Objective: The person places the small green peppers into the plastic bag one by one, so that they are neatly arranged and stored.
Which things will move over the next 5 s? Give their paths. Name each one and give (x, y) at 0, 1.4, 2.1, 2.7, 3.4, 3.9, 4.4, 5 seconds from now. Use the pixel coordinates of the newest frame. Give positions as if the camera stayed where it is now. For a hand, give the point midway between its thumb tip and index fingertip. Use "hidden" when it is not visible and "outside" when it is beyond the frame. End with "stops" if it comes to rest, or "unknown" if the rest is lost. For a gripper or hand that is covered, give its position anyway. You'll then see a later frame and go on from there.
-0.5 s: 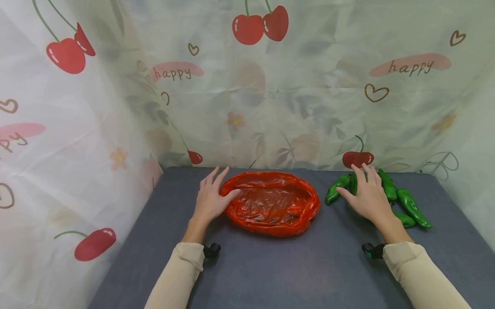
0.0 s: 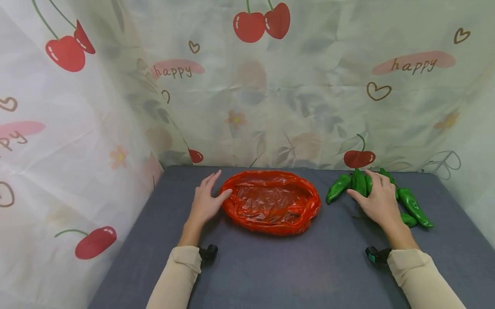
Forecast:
small green pepper: (359, 184) (358, 184) (359, 180) (353, 170) (341, 162) (327, 160) (313, 160) (299, 163)
left hand: (228, 179) (228, 186) (228, 187) stops
right hand: (353, 179) (354, 183) (357, 181) (355, 173) (345, 166) (334, 163) (322, 164) (309, 164)

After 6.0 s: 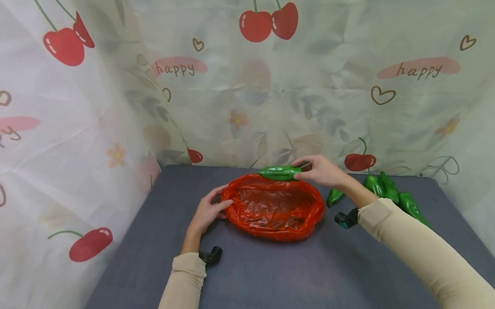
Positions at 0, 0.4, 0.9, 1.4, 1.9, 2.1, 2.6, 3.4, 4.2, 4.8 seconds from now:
small green pepper: (282, 173) (271, 176) (260, 181) (258, 184) (259, 186) (262, 194) stops
right hand: (290, 171) (281, 173) (271, 177) (268, 180) (268, 181) (268, 181) (268, 175) (272, 167) (295, 167) (315, 168)

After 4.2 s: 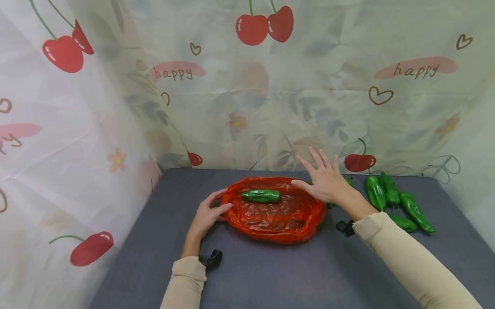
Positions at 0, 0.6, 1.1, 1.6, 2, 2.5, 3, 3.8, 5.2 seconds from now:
small green pepper: (336, 190) (336, 190) (336, 190) (336, 190) (336, 190) (341, 192) (343, 190) (343, 185) (333, 171)
right hand: (294, 168) (314, 169) (324, 175) (329, 178) (330, 183) (338, 187) (337, 187) (340, 182) (333, 165)

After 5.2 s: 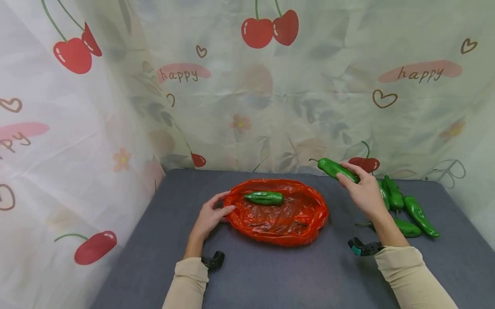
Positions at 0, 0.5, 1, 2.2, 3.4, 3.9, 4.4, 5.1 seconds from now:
small green pepper: (338, 171) (327, 168) (317, 168) (286, 181) (259, 188) (258, 195) (261, 200) (265, 201)
right hand: (336, 167) (327, 166) (316, 165) (288, 179) (261, 184) (259, 192) (263, 197) (268, 198)

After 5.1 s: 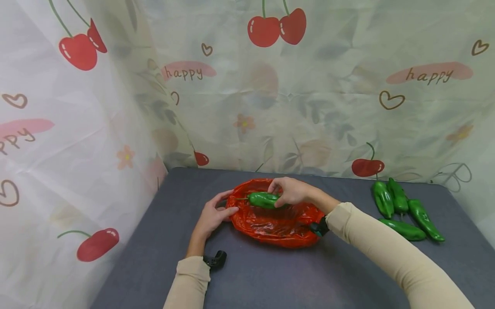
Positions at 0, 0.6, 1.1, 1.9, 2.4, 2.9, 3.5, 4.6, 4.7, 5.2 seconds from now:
small green pepper: (268, 202) (270, 209) (271, 214) stops
right hand: (271, 198) (266, 191) (264, 179) (277, 181) (291, 185) (304, 185) (322, 187) (361, 204) (364, 206) (380, 209)

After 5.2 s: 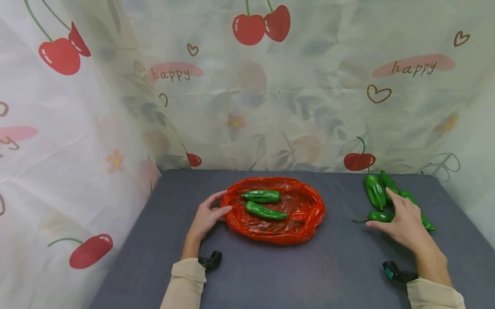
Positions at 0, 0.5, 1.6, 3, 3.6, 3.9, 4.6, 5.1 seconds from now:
small green pepper: (388, 220) (389, 221) (383, 215) (354, 192) (339, 180) (329, 176) (311, 175) (296, 175)
right hand: (371, 202) (380, 208) (376, 211) (351, 191) (336, 179) (327, 176) (310, 174) (297, 174)

